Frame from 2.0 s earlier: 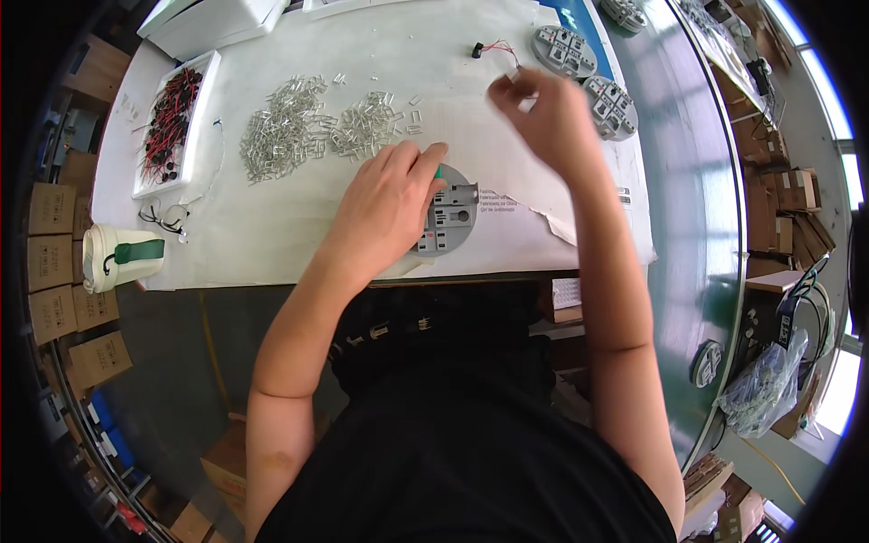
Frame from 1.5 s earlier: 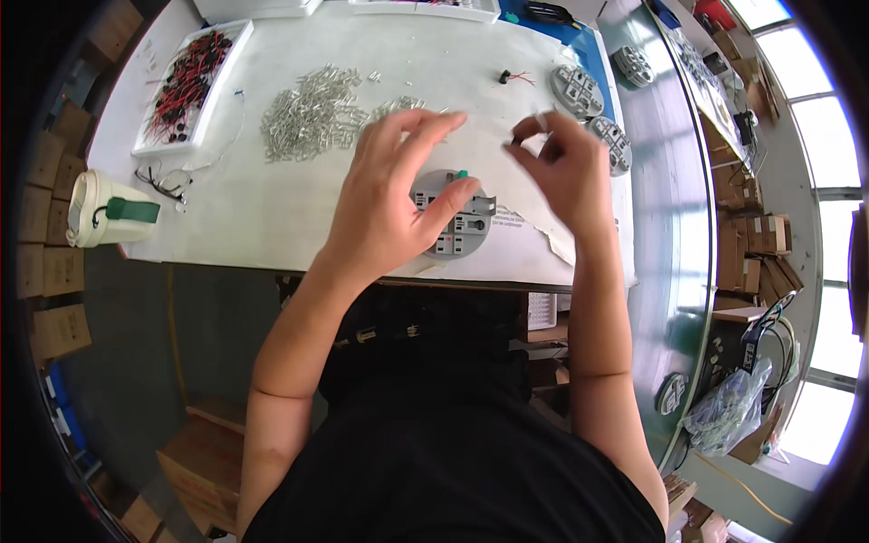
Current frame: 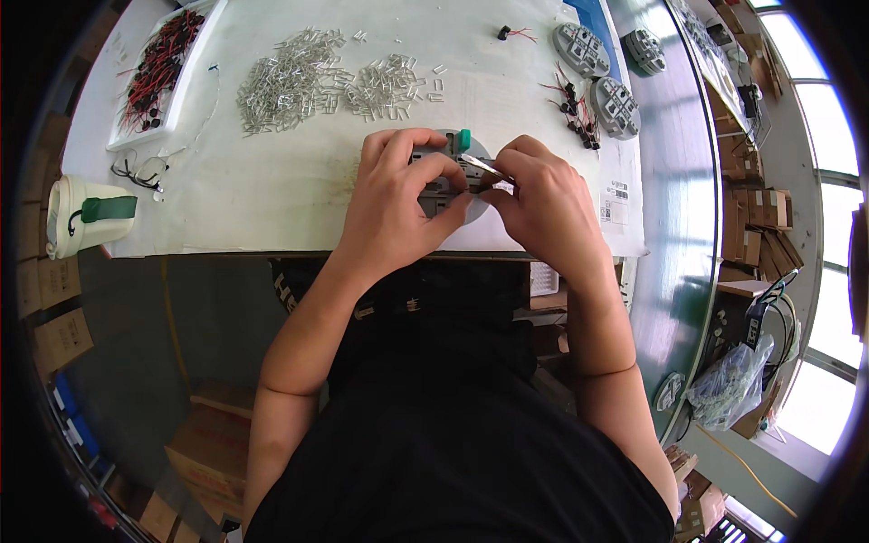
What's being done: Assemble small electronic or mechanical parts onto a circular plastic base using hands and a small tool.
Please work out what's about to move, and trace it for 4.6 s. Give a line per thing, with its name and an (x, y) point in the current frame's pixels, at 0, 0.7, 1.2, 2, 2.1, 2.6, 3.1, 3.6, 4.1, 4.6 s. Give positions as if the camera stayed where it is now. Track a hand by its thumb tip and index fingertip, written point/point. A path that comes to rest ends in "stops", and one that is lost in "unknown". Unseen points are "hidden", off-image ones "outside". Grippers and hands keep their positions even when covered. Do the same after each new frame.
thin metal hand tool: (500, 174) (469, 198) (550, 166) (495, 153) (472, 169) (454, 182) (453, 181) (444, 180) (440, 176) (460, 164)
left hand: (456, 197)/(451, 179) (457, 198)/(453, 178) (459, 193)/(454, 180) (454, 233)/(446, 152) (453, 230)/(439, 145) (450, 233)/(434, 131) (446, 233)/(437, 132) (447, 235)/(440, 135) (449, 234)/(436, 133) (427, 217)/(426, 141)
right hand: (493, 193)/(497, 181) (490, 187)/(490, 185) (553, 132)/(510, 184) (489, 153)/(507, 175) (477, 166)/(501, 182) (462, 180)/(491, 194) (464, 182)/(490, 191) (447, 186)/(478, 196) (452, 182)/(482, 190) (470, 185)/(490, 188)

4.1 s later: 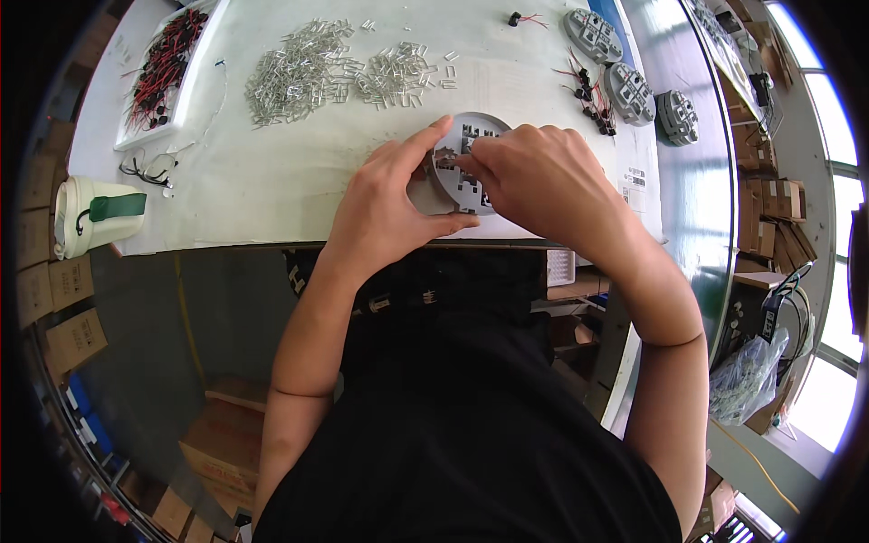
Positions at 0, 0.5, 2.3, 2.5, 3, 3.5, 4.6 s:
round gray plastic base: (679, 117) (679, 117) (666, 65) (465, 162) (432, 176) (448, 154) (447, 155)
thin metal hand tool: (456, 162) (477, 150) hidden (503, 153) (463, 50) (500, 70) (484, 85)
small green cap: hidden hidden hidden hidden (415, 177) (427, 155) (423, 151)
left hand: (466, 221)/(452, 118) (444, 204)/(441, 127) (414, 159)/(425, 144) (401, 149)/(410, 128) (431, 203)/(431, 156) (451, 201)/(440, 125) (453, 197)/(438, 123)
right hand: (469, 167)/(499, 176) (487, 171)/(507, 174) (625, 96)/(659, 34) (518, 194)/(472, 81) (459, 74)/(456, 68) (478, 98)/(482, 90) (458, 117)/(477, 116)

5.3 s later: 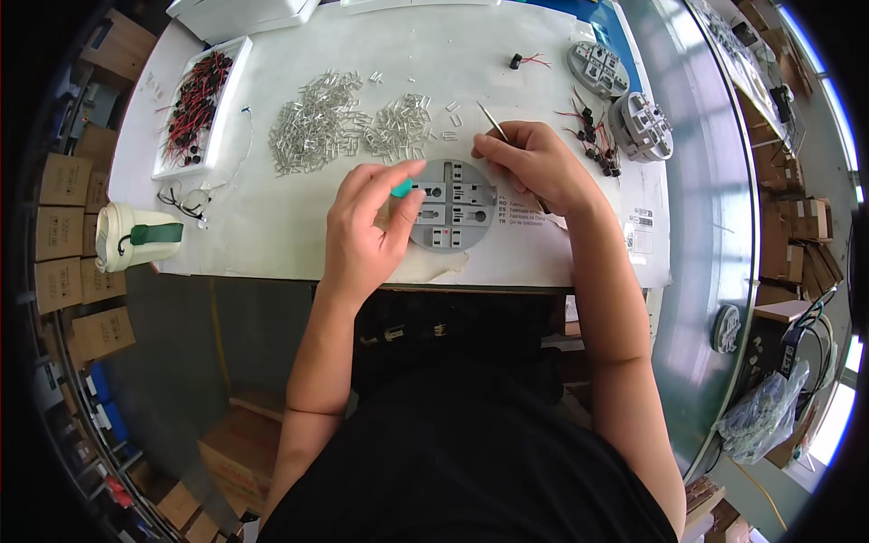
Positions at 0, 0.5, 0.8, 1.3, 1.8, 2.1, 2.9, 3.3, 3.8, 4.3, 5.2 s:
round gray plastic base: (451, 205) (455, 207) (450, 210) (444, 207) (444, 207) (444, 207) (444, 207) (444, 207) (452, 204) (456, 205) (470, 204)
thin metal hand tool: (505, 138) (501, 141) (521, 109) (567, 59) (524, 118) (442, 64) (515, 140) (537, 181) (505, 208) (491, 211) (603, 204)
small green cap: (402, 187) (457, 170) (456, 176) (458, 169) (458, 169) (458, 169) (458, 169) (458, 169) (458, 169) (458, 169) hidden
black component with red and black wires: hidden hidden hidden hidden (418, 94) (422, 96) (448, 147) (469, 179) (479, 214) hidden hidden
left hand: (436, 206)/(421, 158) (458, 185)/(460, 164) (465, 191)/(468, 158) (470, 192)/(455, 142) (431, 159)/(430, 133) (428, 170)/(429, 153) (443, 148)/(452, 137) (468, 178)/(470, 185) (444, 213)/(441, 206) (463, 213)/(458, 197) (478, 237)/(479, 159)
right hand: (472, 144)/(476, 165) (474, 140)/(478, 159) (497, 116)/(510, 120) (541, 70)/(539, 68) (496, 130)/(500, 121) (438, 93)/(440, 81) (469, 154)/(463, 131) (482, 189)/(482, 169) (492, 220)/(492, 205) (493, 214)/(501, 212) (689, 177)/(588, 197)

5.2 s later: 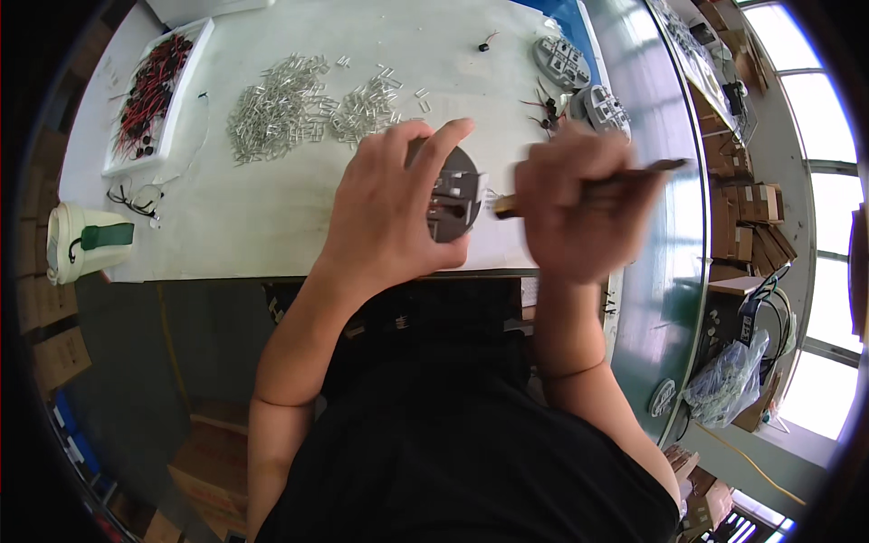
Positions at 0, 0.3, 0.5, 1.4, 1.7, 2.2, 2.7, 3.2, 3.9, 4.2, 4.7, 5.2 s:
round gray plastic base: (441, 190) (441, 192) (448, 205) (462, 192) (462, 191) (464, 192) (464, 195) (461, 193) (688, 198) (695, 235) stops
round gray plastic base: (607, 113) (607, 113) (607, 113) (607, 113) (607, 113) (607, 113) (607, 113) (607, 113) (607, 113) (607, 113) (488, 145) (417, 198)
thin metal hand tool: (591, 186) (507, 153) (458, 198) (460, 199) (457, 198) (446, 199) (443, 194) (462, 188) (717, 202) (665, 138) (559, 163) (426, 78)
small green cap: hidden hidden hidden hidden hidden hidden hidden hidden hidden (382, 190) (377, 171) (395, 185)
left hand: (448, 224)/(453, 144) (438, 244)/(419, 152) (432, 254)/(406, 153) (450, 244)/(435, 152) (449, 244)/(435, 150) (446, 243)/(436, 150) (447, 244)/(436, 151) (435, 237)/(431, 146) (388, 192)/(391, 176) (393, 193)/(392, 182) (408, 214)/(390, 156) (417, 239)/(410, 159)
right hand: (668, 163)/(579, 179) (525, 146)/(524, 172) (467, 193)/(497, 202) (471, 200)/(497, 209) (466, 199)/(493, 209) (459, 200)/(484, 211) (458, 200)/(482, 211) (470, 199)/(483, 200) (707, 200)/(707, 205) (649, 144)/(651, 141) (557, 156)/(554, 148) (427, 106)/(443, 104)

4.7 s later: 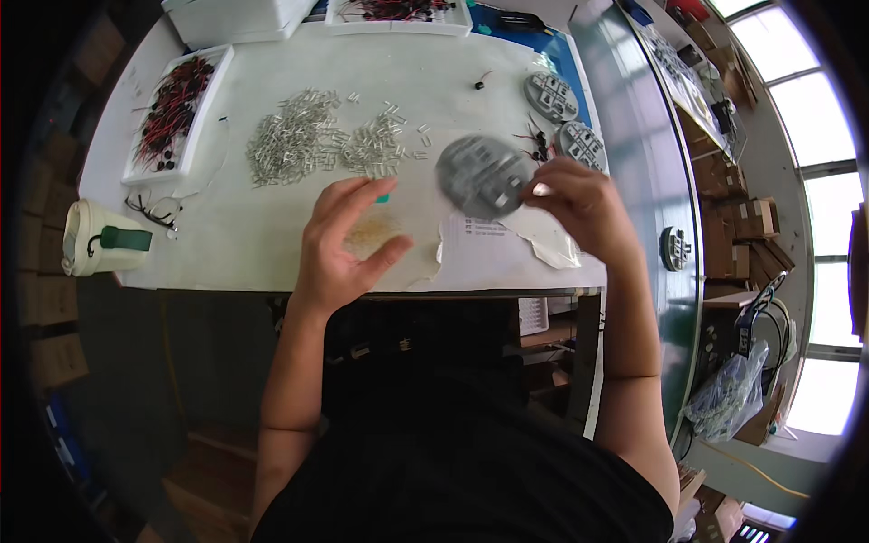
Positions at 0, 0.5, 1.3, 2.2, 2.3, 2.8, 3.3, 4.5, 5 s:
round gray plastic base: (482, 176) (418, 225) (424, 226) stops
thin metal hand tool: (546, 190) (426, 115) (444, 150) (441, 146) (441, 147) (441, 150) (445, 167) (468, 71) (521, 182)
small green cap: (383, 198) (399, 212) (408, 209) (408, 209) (408, 210) (409, 211) (406, 209) (428, 193) (431, 191)
black component with red and black wires: (479, 86) (479, 86) (479, 86) (479, 86) (479, 86) (479, 86) (479, 86) (477, 80) (471, 180)
left hand: (410, 238)/(395, 186) (418, 263)/(412, 188) (420, 264)/(417, 194) (420, 264)/(417, 197) (420, 264)/(417, 198) (420, 266)/(417, 199) (419, 265)/(417, 196) (434, 212)/(432, 175) (442, 193)/(437, 138)
right hand: (544, 184)/(541, 177) (426, 142)/(441, 139) (438, 189)/(453, 169) (440, 188)/(448, 163) (440, 187)/(448, 162) (439, 190)/(449, 163) (435, 192)/(451, 187) (474, 88)/(472, 78) (480, 175)/(469, 168)

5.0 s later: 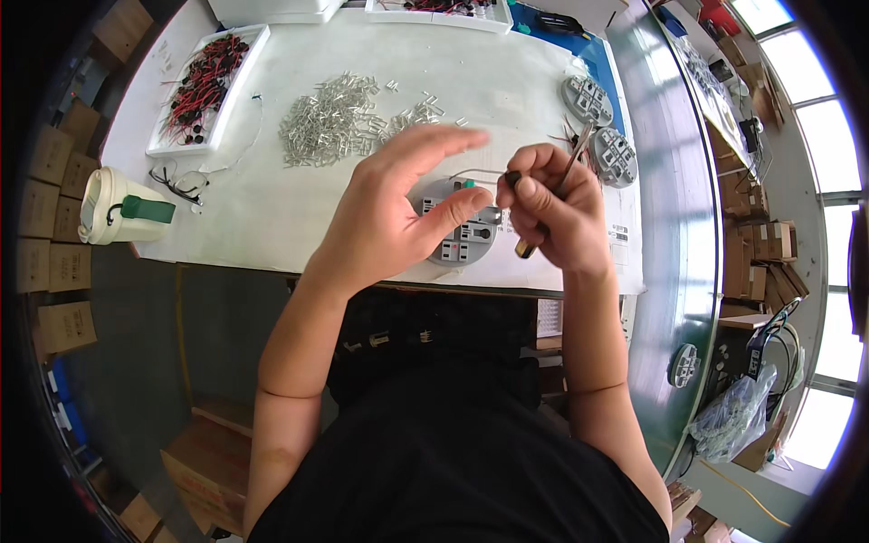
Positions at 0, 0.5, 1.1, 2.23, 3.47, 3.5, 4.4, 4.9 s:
round gray plastic base: (455, 223) (455, 223) (455, 223) (462, 224) (477, 219) stops
thin metal hand tool: (559, 185) (548, 208) (551, 240) (514, 214) (480, 223) (479, 224) (470, 221) (464, 217)
black component with red and black wires: (512, 178) (498, 206) (505, 226) (489, 218) hidden hidden hidden hidden
left hand: (481, 188)/(481, 133) (476, 214)/(482, 194) (482, 231)/(479, 222) (472, 260)/(471, 188) (473, 271)/(457, 175) (473, 271)/(456, 175) (478, 273)/(457, 178) (480, 277)/(455, 181)
right hand: (520, 174)/(509, 165) (498, 209)/(500, 194) (497, 233)/(503, 213) (505, 225)/(504, 233) (491, 226)/(507, 237) (490, 227)/(508, 238) (479, 226)/(496, 242) (480, 224)/(500, 237)

